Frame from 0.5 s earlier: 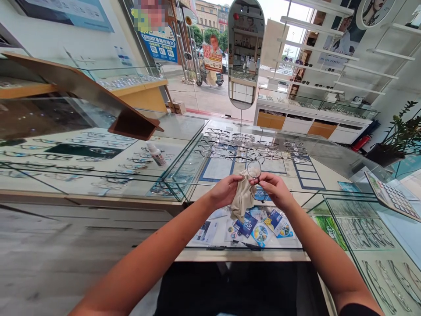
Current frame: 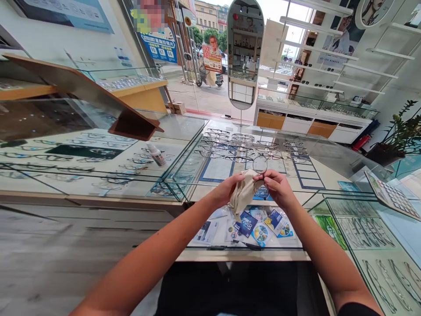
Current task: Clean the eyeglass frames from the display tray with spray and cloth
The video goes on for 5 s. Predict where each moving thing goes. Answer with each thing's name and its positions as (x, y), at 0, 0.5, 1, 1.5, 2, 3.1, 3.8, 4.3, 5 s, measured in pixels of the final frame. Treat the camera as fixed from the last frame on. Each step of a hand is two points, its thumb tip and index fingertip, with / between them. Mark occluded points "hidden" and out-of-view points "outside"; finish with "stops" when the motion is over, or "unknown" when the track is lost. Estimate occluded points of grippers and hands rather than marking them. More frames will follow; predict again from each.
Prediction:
beige cleaning cloth: (243, 193) (254, 187) (251, 196) (255, 197) (254, 199) (251, 197) (247, 196) (251, 201) (247, 200)
left hand: (247, 176)/(252, 178) (252, 180)/(247, 180) (251, 184)/(254, 182) (257, 188)/(257, 185) (258, 187)/(257, 188) (254, 183)/(256, 193) (258, 194)/(257, 191) (253, 187)/(255, 197) (257, 196)/(256, 193)
right hand: (264, 178)/(263, 178) (273, 174)/(270, 174) (270, 174)/(268, 174) (260, 175)/(259, 175) (256, 180)/(257, 180) (256, 181)/(256, 184) (256, 182)/(255, 184) stops

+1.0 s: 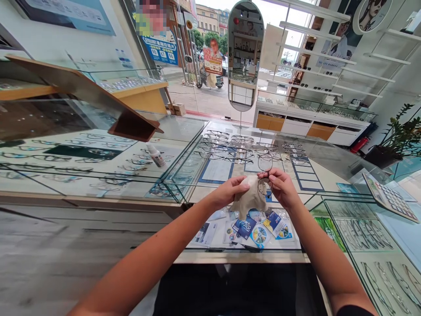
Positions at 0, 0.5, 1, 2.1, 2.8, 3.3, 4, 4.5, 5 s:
beige cleaning cloth: (250, 197) (251, 198) (250, 200) (249, 200) (243, 198) (247, 202) (242, 201) (247, 203) (243, 203)
round thin-rimmed eyeglasses: (264, 173) (258, 174) (256, 175) (255, 179) stops
left hand: (251, 186)/(253, 183) (256, 190)/(256, 186) (257, 189)/(256, 190) (253, 185)/(255, 195) (257, 196)/(256, 193) (252, 188)/(254, 199) (256, 198)/(255, 195) (252, 191)/(255, 199) (256, 196)/(253, 195)
right hand: (269, 176)/(267, 176) (259, 177)/(258, 177) (255, 181)/(256, 182) (255, 182)/(255, 185) (255, 183)/(254, 185) (254, 186)/(253, 185) (255, 186)/(252, 185) (256, 185)/(254, 186) (253, 187)/(253, 188)

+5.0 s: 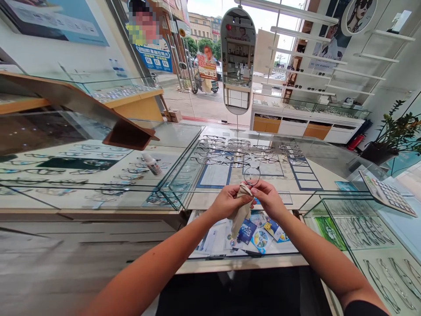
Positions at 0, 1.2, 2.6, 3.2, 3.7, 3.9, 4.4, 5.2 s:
beige cleaning cloth: (241, 206) (251, 206) (239, 191) (238, 188) (237, 188) (234, 203) (236, 203) (229, 195)
round thin-rimmed eyeglasses: (251, 183) (256, 180) (245, 193) (244, 194) (244, 194) (244, 195) (243, 195) (262, 180)
left hand: (254, 199)/(251, 198) (251, 189)/(256, 194) (250, 193)/(243, 185) (247, 189)/(242, 186) (247, 189)/(241, 187) (241, 181)/(239, 189) (238, 174)/(242, 186) (233, 174)/(233, 175)
right hand: (251, 190)/(251, 191) (257, 182)/(256, 185) (247, 193)/(251, 199) (246, 196)/(251, 201) (244, 198)/(248, 201) (246, 197)/(249, 201) (245, 197)/(246, 201) (266, 177)/(265, 182)

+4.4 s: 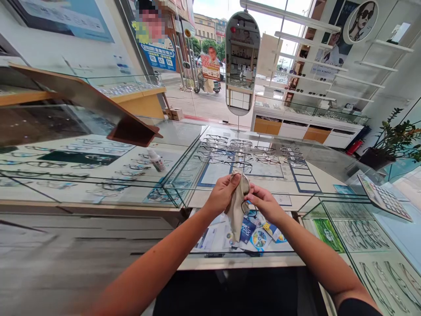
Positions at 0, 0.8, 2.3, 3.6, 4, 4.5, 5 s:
beige cleaning cloth: (237, 202) (231, 194) (213, 132) (207, 141) (209, 142) (213, 138) (213, 139)
round thin-rimmed eyeglasses: (245, 194) (264, 180) (269, 128) (262, 133) (261, 133) (267, 132) (268, 132)
left hand: (241, 174)/(244, 185) (236, 173)/(236, 174) (254, 135)/(243, 109) (242, 142)/(235, 117) (242, 143)/(236, 117) (251, 143)/(244, 115) (252, 143)/(243, 116)
right hand: (247, 196)/(247, 201) (268, 177)/(266, 183) (283, 146)/(292, 119) (284, 150)/(289, 127) (286, 152)/(290, 128) (290, 148)/(292, 123) (290, 148)/(294, 124)

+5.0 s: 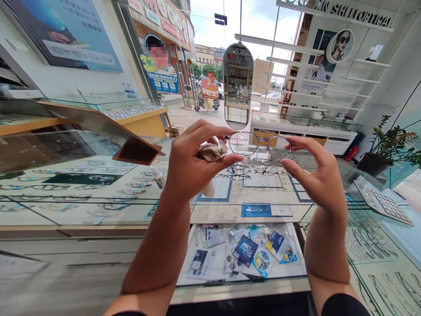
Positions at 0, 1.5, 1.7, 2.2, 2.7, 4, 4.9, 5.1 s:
round thin-rimmed eyeglasses: (261, 147) (258, 146) (258, 146) (254, 137) stops
left hand: (246, 158)/(237, 135) (242, 152)/(237, 132) (243, 154)/(238, 130) (239, 146)/(232, 121) (244, 147)/(228, 118) (245, 149)/(230, 123) (248, 147)/(232, 120) (247, 148)/(228, 117)
right hand: (282, 160)/(283, 139) (279, 159)/(281, 140) (277, 158)/(278, 139) (275, 153)/(277, 130) (273, 154)/(276, 127) (275, 154)/(280, 134) (277, 151)/(283, 129) (286, 147)/(283, 131)

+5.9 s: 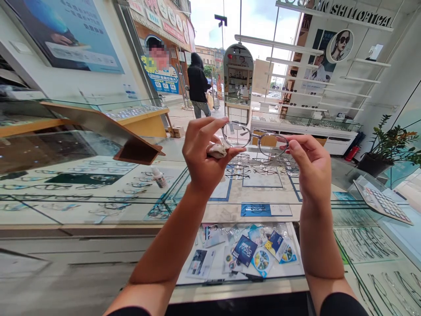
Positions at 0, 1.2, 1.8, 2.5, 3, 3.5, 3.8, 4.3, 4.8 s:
beige cleaning cloth: (217, 152) (219, 157) (228, 195) (222, 185) (210, 175) (209, 174) stops
round thin-rimmed eyeglasses: (254, 140) (257, 142) (271, 157) (300, 139) (273, 171) (269, 175) stops
left hand: (245, 155)/(227, 119) (254, 159)/(232, 119) (250, 153)/(258, 155) (245, 146)/(252, 158) (218, 127)/(226, 142) (217, 126)/(226, 143) (217, 127)/(225, 142) (223, 125)/(224, 141) (217, 121)/(228, 141)
right hand: (289, 140)/(282, 140) (293, 138)/(286, 142) (259, 165)/(257, 142) (287, 149)/(289, 142) (269, 173)/(269, 170) (269, 179)/(268, 176) (269, 180)/(267, 177) (269, 171)/(268, 171) (267, 173)/(267, 173)

